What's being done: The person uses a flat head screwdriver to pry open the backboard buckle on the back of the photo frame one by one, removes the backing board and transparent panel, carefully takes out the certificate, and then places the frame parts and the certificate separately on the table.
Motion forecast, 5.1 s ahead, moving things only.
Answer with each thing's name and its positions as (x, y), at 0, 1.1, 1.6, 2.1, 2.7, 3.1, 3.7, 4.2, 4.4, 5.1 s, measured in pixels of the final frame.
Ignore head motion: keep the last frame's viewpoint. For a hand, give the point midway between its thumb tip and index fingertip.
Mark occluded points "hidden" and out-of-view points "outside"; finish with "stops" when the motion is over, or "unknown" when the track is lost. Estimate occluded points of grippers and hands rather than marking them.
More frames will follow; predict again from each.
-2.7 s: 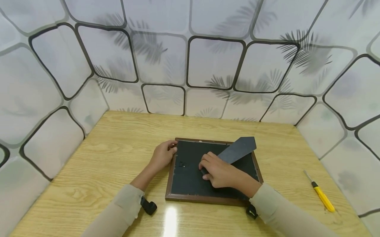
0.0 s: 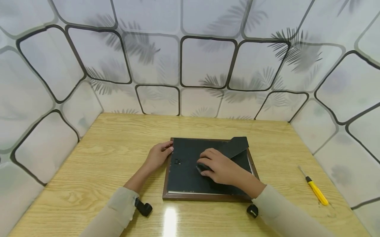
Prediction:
right hand: (200, 167) (238, 142) (238, 145) (239, 146) (240, 148) (241, 145) (249, 148) (252, 160) (250, 165) (247, 155)

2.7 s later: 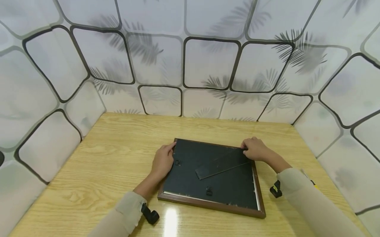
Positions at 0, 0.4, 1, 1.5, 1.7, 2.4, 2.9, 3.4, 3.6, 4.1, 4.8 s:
black backing board with stand: (211, 172) (212, 172) (212, 173) (213, 173) (213, 174) (214, 166) (214, 165) (214, 166) (219, 166) (235, 162) (269, 149)
right hand: (242, 150) (243, 147) (251, 150) (254, 162) (252, 167) (250, 157) (251, 156) (252, 159) (256, 160) (275, 163) (302, 166)

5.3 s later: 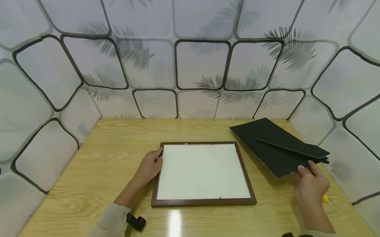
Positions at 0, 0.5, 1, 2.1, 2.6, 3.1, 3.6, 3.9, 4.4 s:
black backing board with stand: (275, 145) (272, 144) (268, 142) (263, 143) stops
right hand: (303, 162) (296, 161) (286, 162) (278, 165) (277, 163) (265, 157) (213, 162) (186, 173) unknown

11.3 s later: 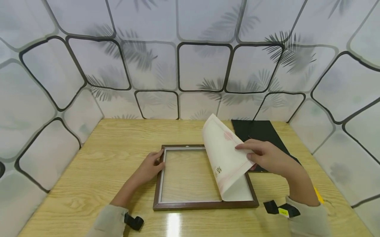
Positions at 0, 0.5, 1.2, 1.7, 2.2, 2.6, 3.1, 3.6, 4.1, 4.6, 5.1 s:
paper certificate: (226, 158) (243, 145) (230, 117) (209, 132) (205, 135) (205, 135) (203, 147) (206, 160) (212, 169) stops
right hand: (241, 151) (261, 140) (259, 112) (239, 134) (233, 140) (234, 138) (236, 136) (237, 131) (235, 137) (238, 134) (241, 166)

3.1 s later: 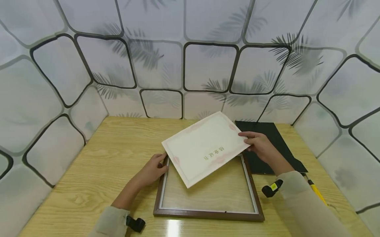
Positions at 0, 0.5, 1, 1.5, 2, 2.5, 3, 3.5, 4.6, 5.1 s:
paper certificate: (206, 147) (209, 160) (214, 170) (214, 170) (214, 170) (214, 170) (207, 169) (207, 169) (216, 164) (228, 161)
right hand: (240, 137) (241, 133) (238, 138) (241, 135) (245, 168) (244, 173) (239, 167) (237, 170) (243, 177) (267, 172)

